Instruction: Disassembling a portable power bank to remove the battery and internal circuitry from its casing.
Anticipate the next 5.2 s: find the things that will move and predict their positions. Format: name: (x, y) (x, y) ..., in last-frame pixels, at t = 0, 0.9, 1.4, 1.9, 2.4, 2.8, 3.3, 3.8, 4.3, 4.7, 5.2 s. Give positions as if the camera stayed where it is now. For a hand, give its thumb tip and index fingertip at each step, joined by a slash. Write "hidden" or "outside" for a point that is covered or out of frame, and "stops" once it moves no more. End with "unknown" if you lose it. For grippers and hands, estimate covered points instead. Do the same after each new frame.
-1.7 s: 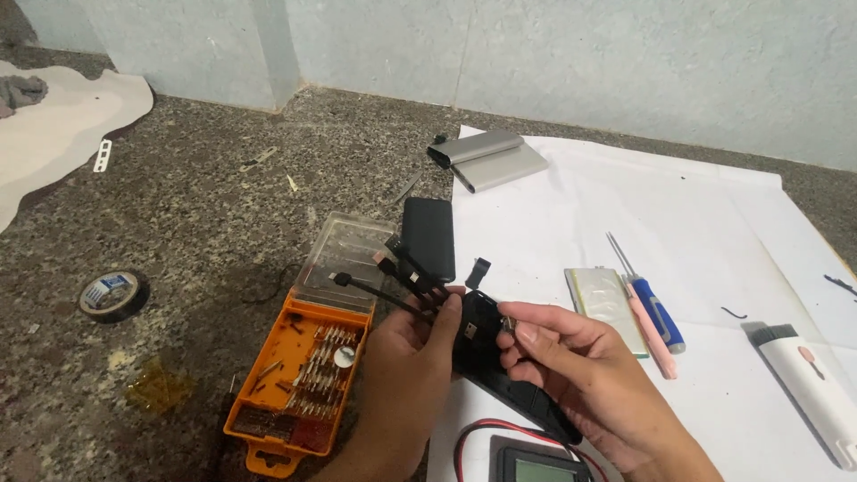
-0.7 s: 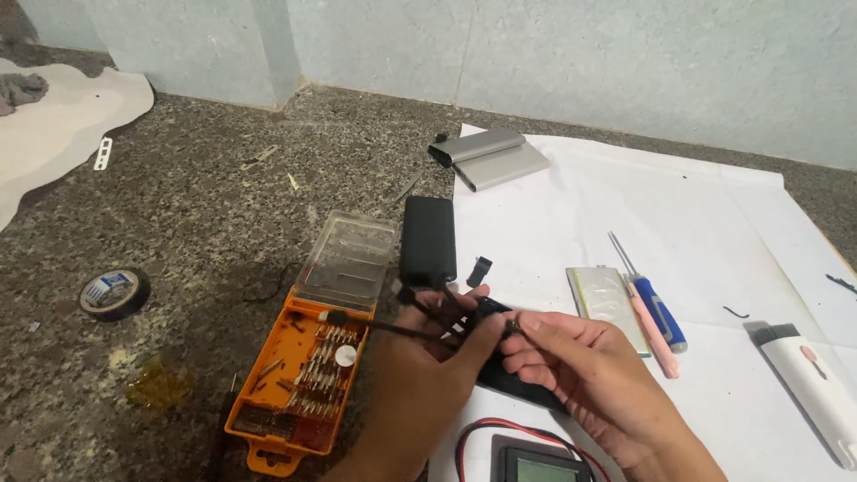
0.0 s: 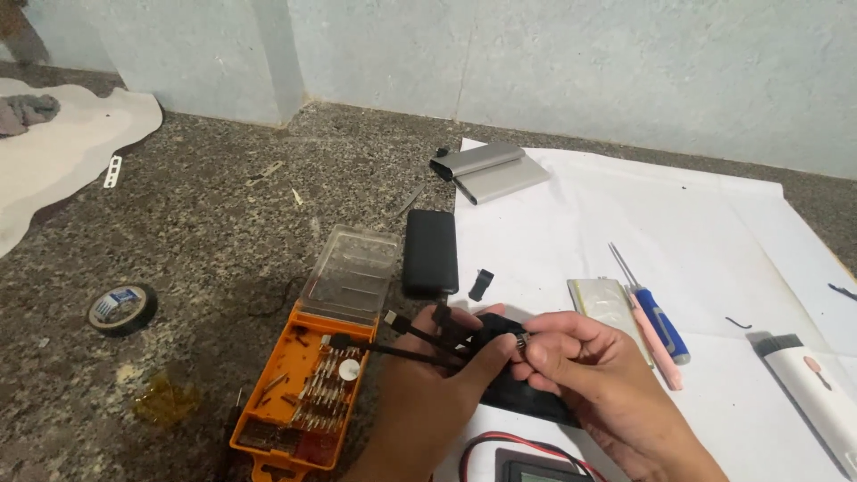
green circuit board with USB port: (522, 344) (520, 344) (522, 337) (521, 336) (521, 334) (510, 344) (498, 349) (492, 353) (492, 352) (499, 347) (509, 349)
left hand: (507, 338)/(480, 333) (503, 340)/(481, 332) (502, 340)/(479, 326) (506, 339)/(477, 327) (506, 337)/(478, 326) (464, 309)/(470, 305) (449, 303)/(488, 299) (440, 305)/(485, 304) stops
right hand: (530, 351)/(520, 331) (519, 365)/(515, 329) (523, 359)/(517, 327) (525, 358)/(515, 326) (522, 356)/(513, 324) (508, 359)/(501, 330) (496, 364)/(489, 333) (489, 365)/(483, 340) (491, 360)/(483, 337) (493, 361)/(492, 339) (498, 362)/(511, 344)

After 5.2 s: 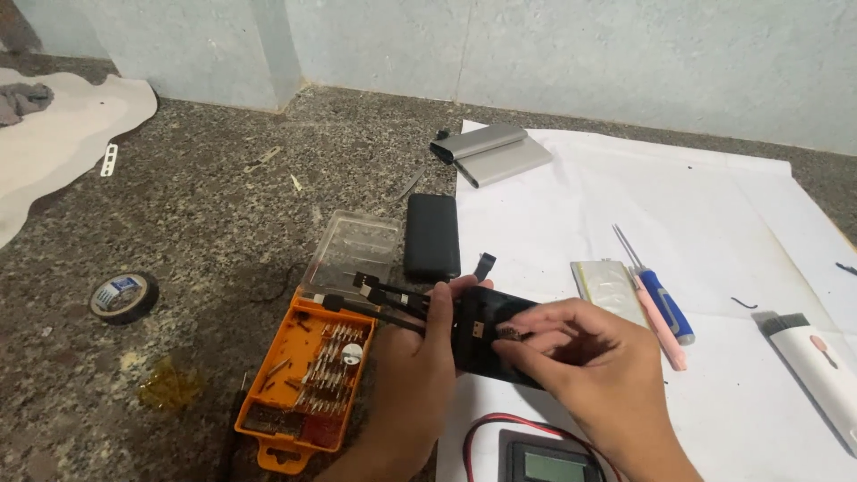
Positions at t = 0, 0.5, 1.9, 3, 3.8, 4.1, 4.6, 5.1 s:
black power bank casing with built-in cables: (498, 353) (498, 340) (497, 354) (500, 360) (504, 359) (502, 362) (507, 365) (529, 398)
green circuit board with USB port: (510, 333) (510, 347) (510, 347) (496, 339) (486, 337) (485, 336) (487, 338) (587, 376)
left hand: (440, 287)/(481, 285) (438, 287)/(479, 285) (444, 292)/(483, 291) (444, 293)/(485, 294) (443, 294)/(488, 297) (452, 298)/(488, 294) (460, 293)/(497, 295) (485, 301)/(523, 319)
right hand: (498, 346)/(511, 328) (492, 363)/(523, 364) (493, 360)/(500, 348) (493, 353)/(494, 330) (494, 347)/(492, 336) (510, 349)/(490, 347) (507, 341)/(496, 347) (511, 346)/(549, 357)

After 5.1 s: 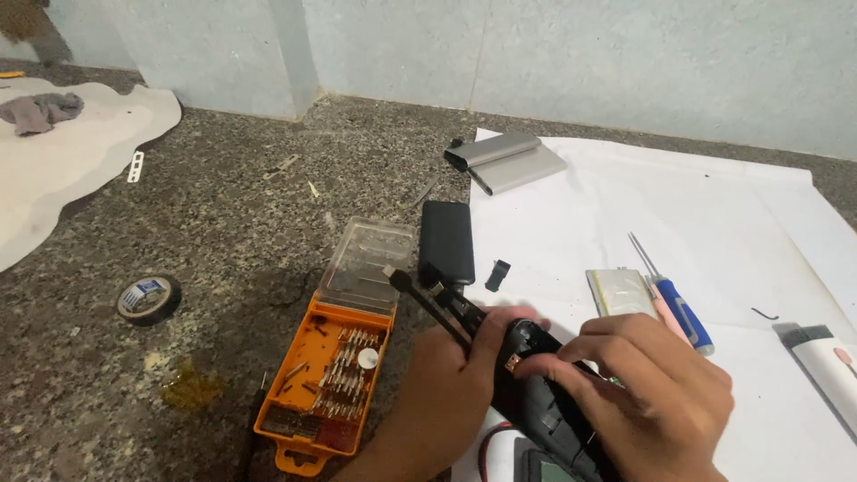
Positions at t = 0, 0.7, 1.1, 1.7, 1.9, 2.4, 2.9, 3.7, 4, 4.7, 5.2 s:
black power bank casing with built-in cables: (546, 404) (526, 362) (533, 384) (536, 391) (541, 398) (544, 404) (539, 402) (548, 413) (552, 409) (551, 389) (547, 393)
left hand: (502, 307)/(539, 326) (518, 332)/(513, 309) (515, 331)/(516, 306) (494, 306)/(510, 301) (491, 303)/(507, 295) (492, 303)/(488, 283) (493, 308)/(478, 291) (517, 352)/(539, 327) (527, 376)/(553, 333) (553, 396)/(560, 324) (544, 392)/(553, 320)
right hand: (528, 352)/(567, 363) (520, 335)/(544, 318) (529, 339)/(520, 299) (529, 346)/(519, 312) (530, 353)/(510, 317) (530, 362)/(512, 323) (532, 363)/(510, 321) (536, 339)/(506, 343) (540, 330)/(515, 322) (555, 310)/(527, 297) (559, 313)/(523, 301)

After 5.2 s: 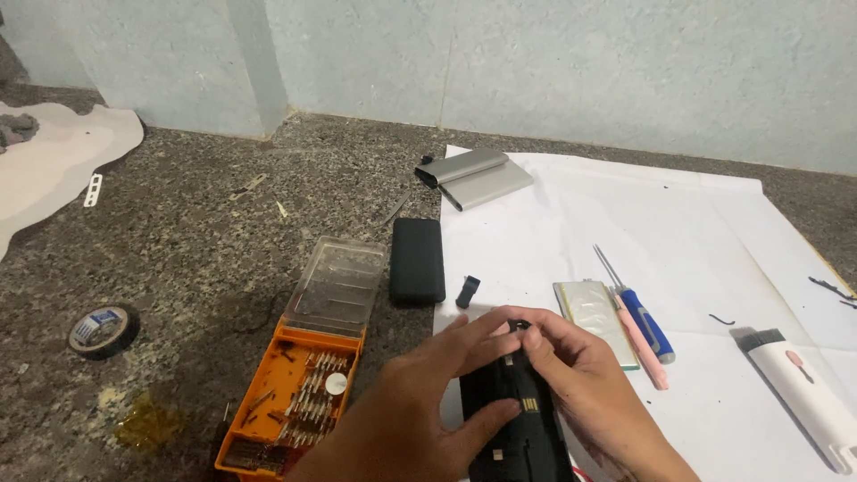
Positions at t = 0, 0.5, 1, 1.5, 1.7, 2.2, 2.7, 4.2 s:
black power bank casing with built-in cables: (513, 408) (508, 409) (508, 405) (514, 417) (505, 427) (496, 433) (484, 424) (488, 389)
left hand: (508, 408)/(514, 336) (507, 420)/(493, 291) (513, 405)/(476, 281) (492, 356)/(472, 294) (483, 337)/(500, 341) (469, 333)/(487, 348) (472, 338)/(482, 357) (450, 321)/(445, 317)
right hand: (524, 327)/(490, 315) (500, 362)/(486, 318) (506, 360)/(494, 312) (502, 364)/(484, 331) (479, 392)/(460, 359) (476, 402)/(457, 350) (473, 400)/(450, 365) (565, 320)/(608, 295)

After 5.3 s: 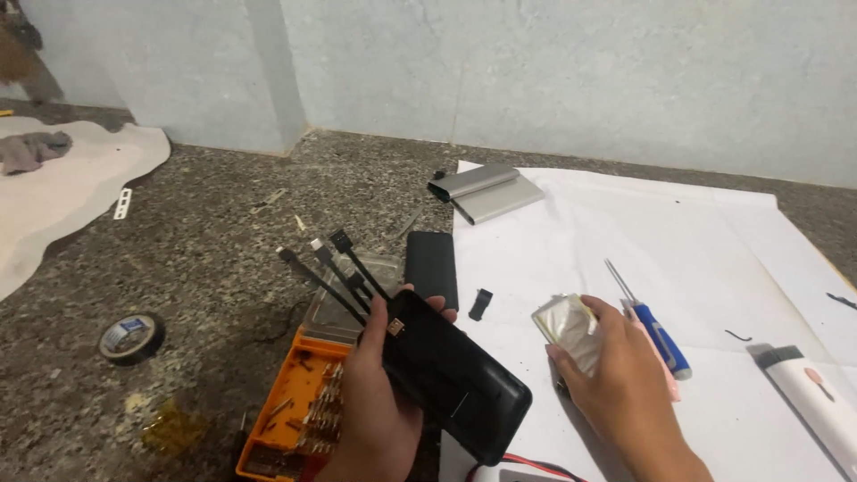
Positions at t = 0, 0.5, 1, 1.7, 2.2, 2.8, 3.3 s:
black power bank casing with built-in cables: (453, 375) (455, 375) (461, 376) (488, 389) (477, 393) (460, 378) (472, 388)
silver pouch battery: (573, 335) (597, 333) (475, 383) (507, 392) (484, 402) (460, 377) (473, 394)
left hand: (371, 300)/(407, 284) (372, 299)/(411, 282) (416, 316)/(456, 302) (486, 354)/(471, 314) (503, 364)/(470, 312) (452, 324)/(434, 300) (472, 342)/(451, 317)
right hand: (552, 356)/(582, 299) (576, 357)/(622, 297) (472, 386)/(474, 331) (492, 367)/(502, 345) (495, 361)/(500, 358) (476, 437)/(455, 364) (477, 394)/(454, 374)

